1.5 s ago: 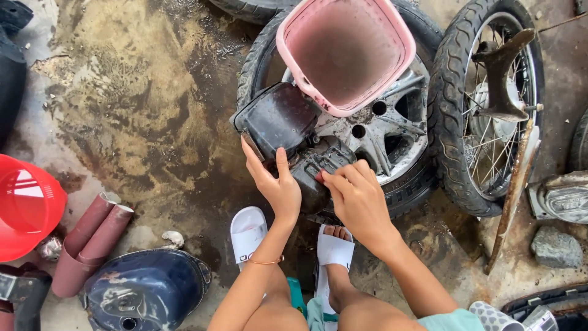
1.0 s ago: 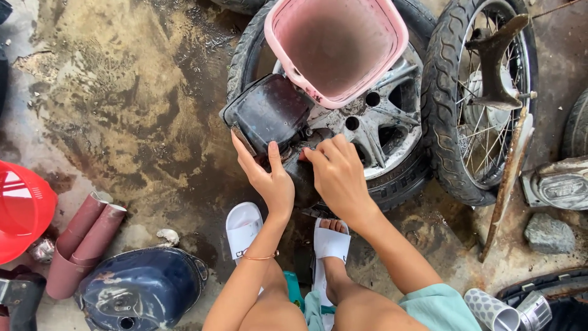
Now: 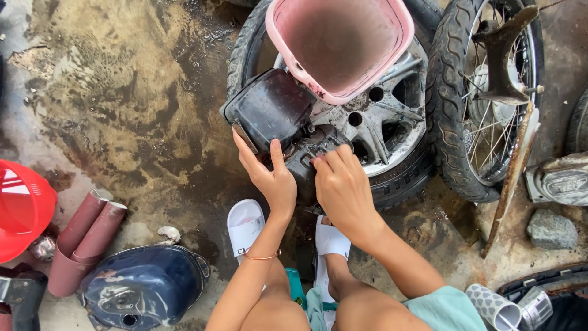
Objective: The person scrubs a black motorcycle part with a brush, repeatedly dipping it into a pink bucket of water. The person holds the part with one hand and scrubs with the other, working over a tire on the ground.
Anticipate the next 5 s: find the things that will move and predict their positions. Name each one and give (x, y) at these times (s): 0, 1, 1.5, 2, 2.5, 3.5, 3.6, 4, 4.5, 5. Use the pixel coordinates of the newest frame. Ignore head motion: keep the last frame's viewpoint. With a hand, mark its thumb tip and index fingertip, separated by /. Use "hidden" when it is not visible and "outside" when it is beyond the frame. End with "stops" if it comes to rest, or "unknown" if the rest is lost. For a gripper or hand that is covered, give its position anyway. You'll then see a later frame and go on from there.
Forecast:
folded dark red sandpaper piece: (315, 161) (324, 170) (337, 176) (356, 175) (331, 60) (321, 149) (335, 164) (333, 163) (330, 159) (351, 172)
left hand: (272, 139)/(229, 129) (272, 140)/(230, 129) (272, 140)/(230, 129) (271, 147)/(232, 134) (286, 159)/(224, 144) (316, 178)/(314, 182) (316, 178)/(312, 183) (316, 177)/(311, 184) (322, 181)/(317, 183) (319, 180)/(317, 182)
right hand: (318, 160)/(318, 166) (327, 176)/(325, 175) (345, 182)/(337, 181) (363, 164)/(354, 158) (359, 65)/(342, 70) (331, 151)/(325, 148) (339, 164)/(333, 161) (340, 164)/(334, 163) (344, 159)/(331, 161) (341, 174)/(339, 162)

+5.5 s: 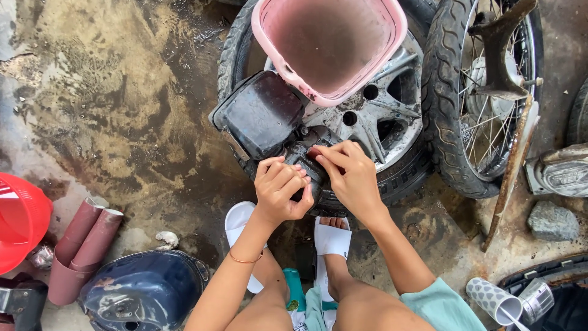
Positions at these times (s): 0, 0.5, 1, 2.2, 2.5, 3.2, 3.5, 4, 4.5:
folded dark red sandpaper piece: (319, 154) (322, 159) (319, 157) (307, 149) (329, 164) (318, 155) (308, 144) (319, 151) (332, 162)
right hand: (320, 154)/(314, 148) (325, 159)/(321, 156) (319, 154)/(312, 149) (313, 147)/(306, 143) (334, 165)/(327, 161) (321, 161)/(318, 154) (312, 145)/(309, 138) (320, 153)/(317, 150) (334, 165)/(330, 160)

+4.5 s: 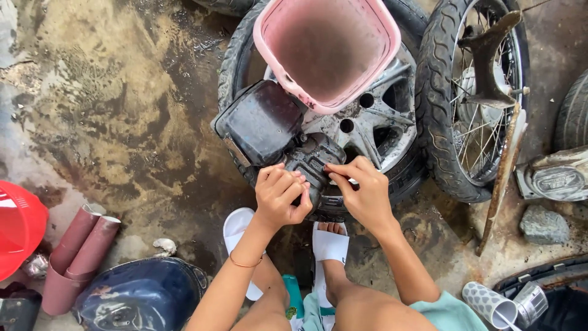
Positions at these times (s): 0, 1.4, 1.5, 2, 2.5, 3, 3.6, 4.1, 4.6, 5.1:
folded dark red sandpaper piece: (328, 169) (305, 148) (306, 151) (322, 170) (313, 161) (303, 153) (306, 159) (306, 155) (311, 154) (221, 155)
left hand: (305, 187)/(305, 190) (320, 210)/(303, 186) (317, 207)/(301, 187) (314, 207)/(301, 190) (316, 203)/(302, 188) (313, 203)/(302, 189) (317, 203)/(305, 188) (316, 222)/(307, 191) (381, 220)/(365, 218) (383, 274)/(371, 280)
right hand: (331, 172)/(327, 167) (306, 150)/(303, 147) (311, 155)/(306, 150) (325, 172)/(321, 167) (315, 163)/(313, 161) (304, 154)/(301, 151) (310, 160)/(307, 157) (307, 157)/(306, 151) (313, 154)/(314, 148) (237, 154)/(223, 145)

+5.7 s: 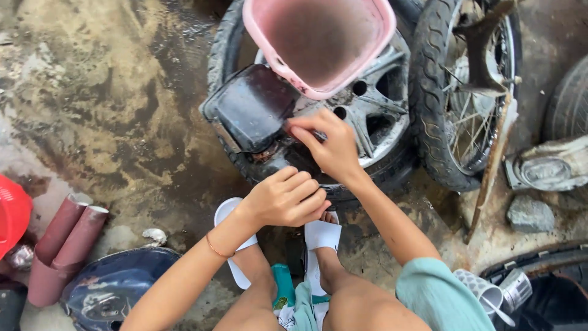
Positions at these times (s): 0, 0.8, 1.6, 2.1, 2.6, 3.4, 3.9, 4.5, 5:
folded dark red sandpaper piece: (290, 128) (216, 59) (314, 147) (314, 150) (314, 146) (316, 149) (296, 135) (317, 149) (299, 132)
left hand: (326, 202)/(318, 196) (433, 158)/(451, 192) (297, 144)/(296, 129) (284, 143)/(296, 129) (287, 139)/(298, 126) (286, 140)/(295, 128) (287, 140)/(296, 127) (284, 140)/(294, 128) (289, 138)/(296, 126)
right hand: (292, 127)/(289, 121) (200, 39)/(191, 29) (316, 151)/(314, 143) (318, 151)/(314, 148) (316, 148)/(314, 144) (319, 153)/(317, 148) (302, 138)/(299, 133) (319, 153)/(317, 147) (304, 133)/(300, 130)

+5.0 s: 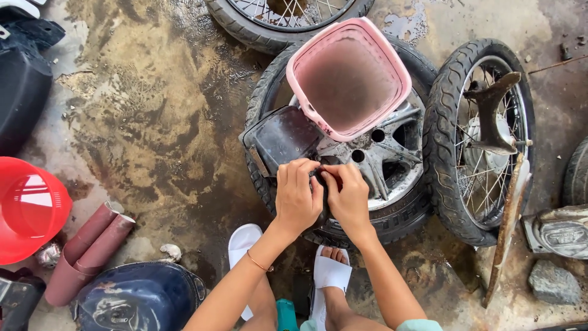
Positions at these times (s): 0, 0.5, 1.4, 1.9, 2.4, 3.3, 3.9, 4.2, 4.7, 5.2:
folded dark red sandpaper piece: (321, 171) (324, 174) (336, 186) (340, 196) (321, 179) (330, 188) (335, 190) (337, 190) (335, 189) (333, 187)
left hand: (312, 175)/(320, 165) (309, 175)/(317, 164) (311, 178)/(320, 170) (335, 206)/(331, 192) (312, 220)/(296, 199) (329, 198)/(328, 173) (317, 201)/(326, 169) (317, 203)/(327, 171) stops
right hand: (325, 172)/(322, 170) (325, 176)/(324, 173) (338, 190)/(337, 186) (342, 200)/(342, 195) (327, 180)/(322, 179) (336, 189)/(333, 185) (327, 176)/(327, 176) (339, 192)/(338, 190) (328, 177)/(329, 176) (335, 191)/(336, 190)

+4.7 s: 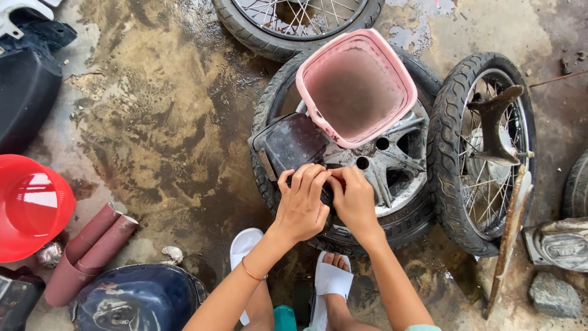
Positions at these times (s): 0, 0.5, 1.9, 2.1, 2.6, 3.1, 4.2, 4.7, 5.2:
folded dark red sandpaper piece: (336, 190) (334, 188) (330, 187) (332, 189) (328, 180) hidden (337, 190) (356, 204) (330, 105)
right hand: (330, 178)/(331, 177) (336, 192)/(337, 191) (334, 191)/(333, 189) (338, 193)/(334, 190) (331, 186)/(331, 184) (323, 176)/(323, 175) (339, 191)/(337, 189) (359, 207)/(355, 203) (333, 107)/(333, 107)

